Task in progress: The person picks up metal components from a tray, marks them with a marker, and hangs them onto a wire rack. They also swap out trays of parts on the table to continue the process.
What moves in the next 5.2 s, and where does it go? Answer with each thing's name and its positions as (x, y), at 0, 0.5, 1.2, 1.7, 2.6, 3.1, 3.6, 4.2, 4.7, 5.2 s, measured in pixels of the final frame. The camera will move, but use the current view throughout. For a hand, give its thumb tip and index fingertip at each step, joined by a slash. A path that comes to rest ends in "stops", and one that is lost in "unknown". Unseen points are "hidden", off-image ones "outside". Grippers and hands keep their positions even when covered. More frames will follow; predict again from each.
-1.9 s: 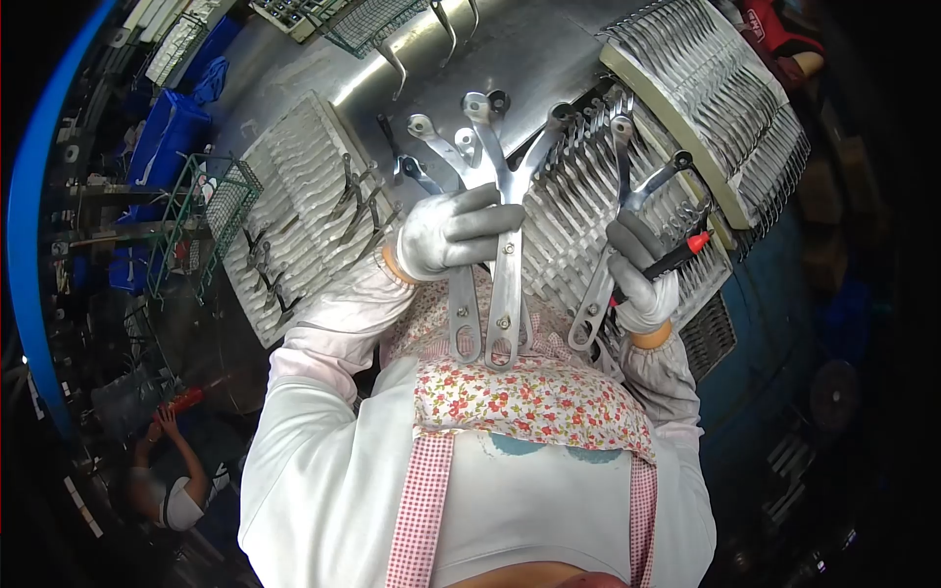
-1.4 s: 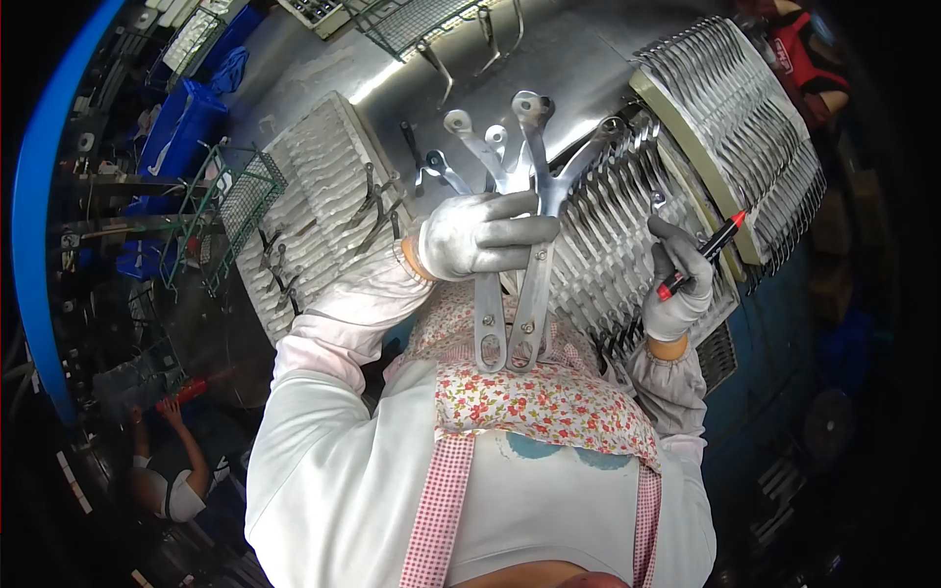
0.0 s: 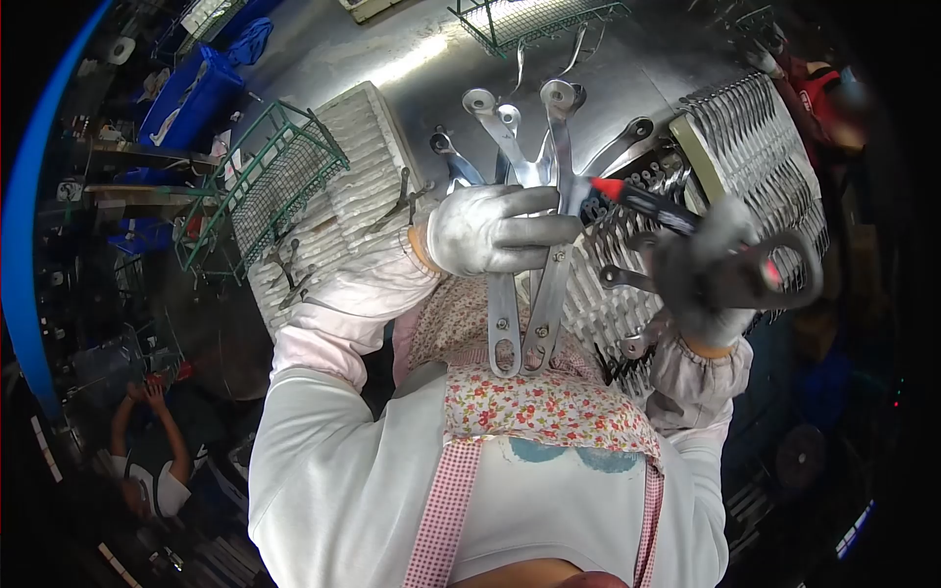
red and black marker: (679, 220) (617, 215) (698, 268) (704, 255) (676, 312) (603, 107) (610, 20) (632, 28) (637, 30) (647, 33)
bunch of Y-shaped metal parts: (532, 225) (528, 251) (529, 268) (620, 287) (641, 266) (554, 119) (494, 20) (540, 6) outside outside
Y-shaped metal part: (706, 282) (633, 272) (696, 323) (673, 261) (661, 299) (584, 99) (593, 28) (620, 31) (618, 30) (635, 31)
left hand: (520, 256)/(543, 252) (524, 277)/(545, 277) (534, 303)/(571, 281) (605, 315)/(635, 298) (653, 258)/(654, 275) (564, 124)/(570, 140) (489, 9)/(499, 33) outside/(541, 22) (576, 4)/(572, 4) (573, 15)/(570, 15)
right hand: (739, 264)/(695, 236) (638, 215)/(607, 222) (702, 318)/(704, 277) (653, 260)/(681, 249) (651, 305)/(667, 299) (581, 108)/(593, 100) (579, 27)/(596, 18) (602, 37)/(620, 27) (608, 39)/(625, 30) (620, 36)/(636, 29)

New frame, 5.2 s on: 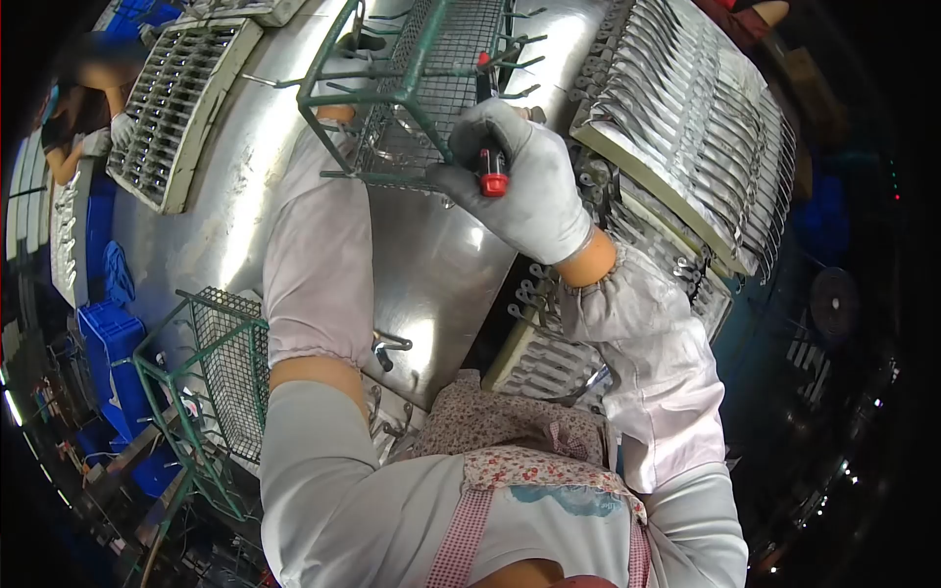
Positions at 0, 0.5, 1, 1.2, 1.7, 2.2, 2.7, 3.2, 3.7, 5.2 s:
red and black marker: (488, 125) (497, 168) (681, 372) (652, 405) (635, 396) (665, 450) (629, 416) (639, 420) (680, 420) (568, 503)
Y-shaped metal part: (463, 140) (448, 186) hidden hidden hidden hidden hidden hidden hidden hidden
bunch of Y-shaped metal parts: hidden hidden (549, 313) (549, 313) (554, 313) (559, 314) (564, 314) (551, 298) (590, 344) (448, 531)
Y-shaped metal part: hidden hidden hidden hidden hidden hidden (644, 427) (629, 424) (683, 407) (549, 500)
left hand: (368, 70)/(365, 67) (353, 97)/(358, 95) (553, 335)/(565, 322) (553, 337)/(557, 328) (539, 318)/(538, 308) (568, 332)/(568, 318) (572, 322)/(569, 315) (559, 305)/(553, 298) (592, 377)/(578, 373) (396, 556)/(428, 543)
right hand: (441, 171)/(462, 137) (461, 192)/(469, 148) (673, 362)/(681, 360) (637, 407)/(646, 399) (619, 404)/(618, 404) (651, 452)/(658, 449) (618, 432)/(616, 424) (620, 414)/(632, 419) (660, 427)/(674, 409) (540, 517)/(542, 489)

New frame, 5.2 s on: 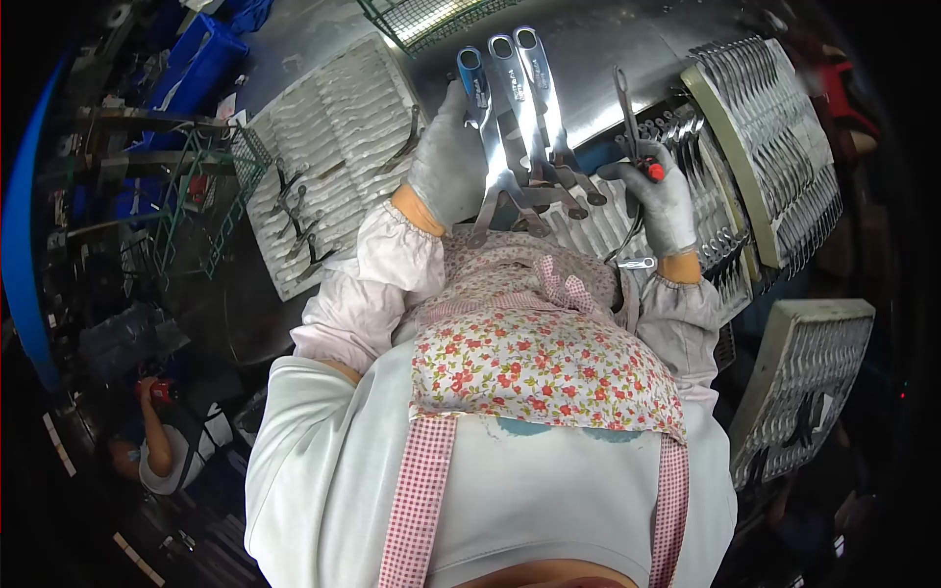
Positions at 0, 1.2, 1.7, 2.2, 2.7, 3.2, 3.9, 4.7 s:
red and black marker: (647, 165) (661, 204) (669, 184) (620, 82) (656, 66) (660, 36) (540, 119) (746, 222)
bunch of Y-shaped metal parts: (515, 140) (457, 143) (458, 168) (474, 183) (444, 189) (440, 176) (468, 182) (522, 162)
Y-shaped metal part: (632, 147) (594, 189) (596, 171) (607, 71) (671, 75) (677, 45) (571, 169) (749, 276)
Y-shaped metal part: hidden hidden hidden hidden (553, 193) (578, 176) (617, 343) (698, 388)
left hand: (470, 88)/(521, 84) (467, 164)/(467, 135) (461, 198)/(477, 184) (463, 213)/(494, 200) (454, 209)/(481, 202) (451, 195)/(474, 188) (470, 204)/(499, 205) (537, 169)/(546, 147)
right hand: (617, 168)/(624, 148) (592, 227)/(595, 218) (593, 206)/(596, 200) (569, 76)/(593, 57) (635, 82)/(654, 62) (659, 52)/(646, 35) (553, 245)/(559, 146) (738, 301)/(752, 224)

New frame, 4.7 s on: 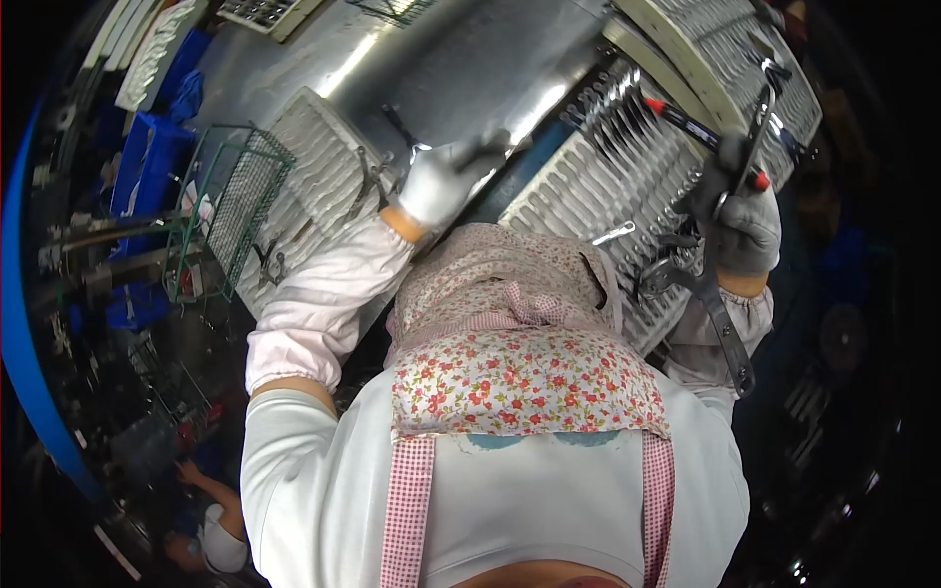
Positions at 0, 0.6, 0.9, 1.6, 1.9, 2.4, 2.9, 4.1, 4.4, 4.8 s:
red and black marker: (706, 138) (745, 266) (733, 222) (596, 83) (501, 85) (372, 159) (364, 129) (472, 103) (641, 253) (664, 279)
bunch of Y-shaped metal parts: (478, 159) (580, 146) (569, 141) (436, 203) (449, 230) (290, 248) (292, 213) hidden hidden hidden
Y-shaped metal part: (728, 188) (746, 286) (735, 234) (583, 106) (485, 102) (357, 164) (350, 143) hidden hidden hidden
Y-shaped metal part: (718, 316) (719, 364) (712, 316) (584, 187) hidden hidden hidden hidden hidden hidden
left hand: (494, 161)/(496, 138) (590, 158)/(583, 165) (594, 174)/(614, 165) (477, 233)/(493, 227) (443, 261)/(467, 257) (309, 253)/(317, 232) (298, 214)/(300, 207) (317, 206)/(304, 196) (317, 198)/(325, 213) (565, 158)/(574, 141)
right hand: (726, 216)/(712, 138) (744, 287)/(749, 268) (731, 233)/(734, 217) (560, 78)/(561, 84) (457, 97)/(468, 97) (350, 174)/(358, 164) (347, 145)/(360, 138) (451, 113)/(459, 107) (631, 244)/(641, 243) (640, 287)/(645, 282)

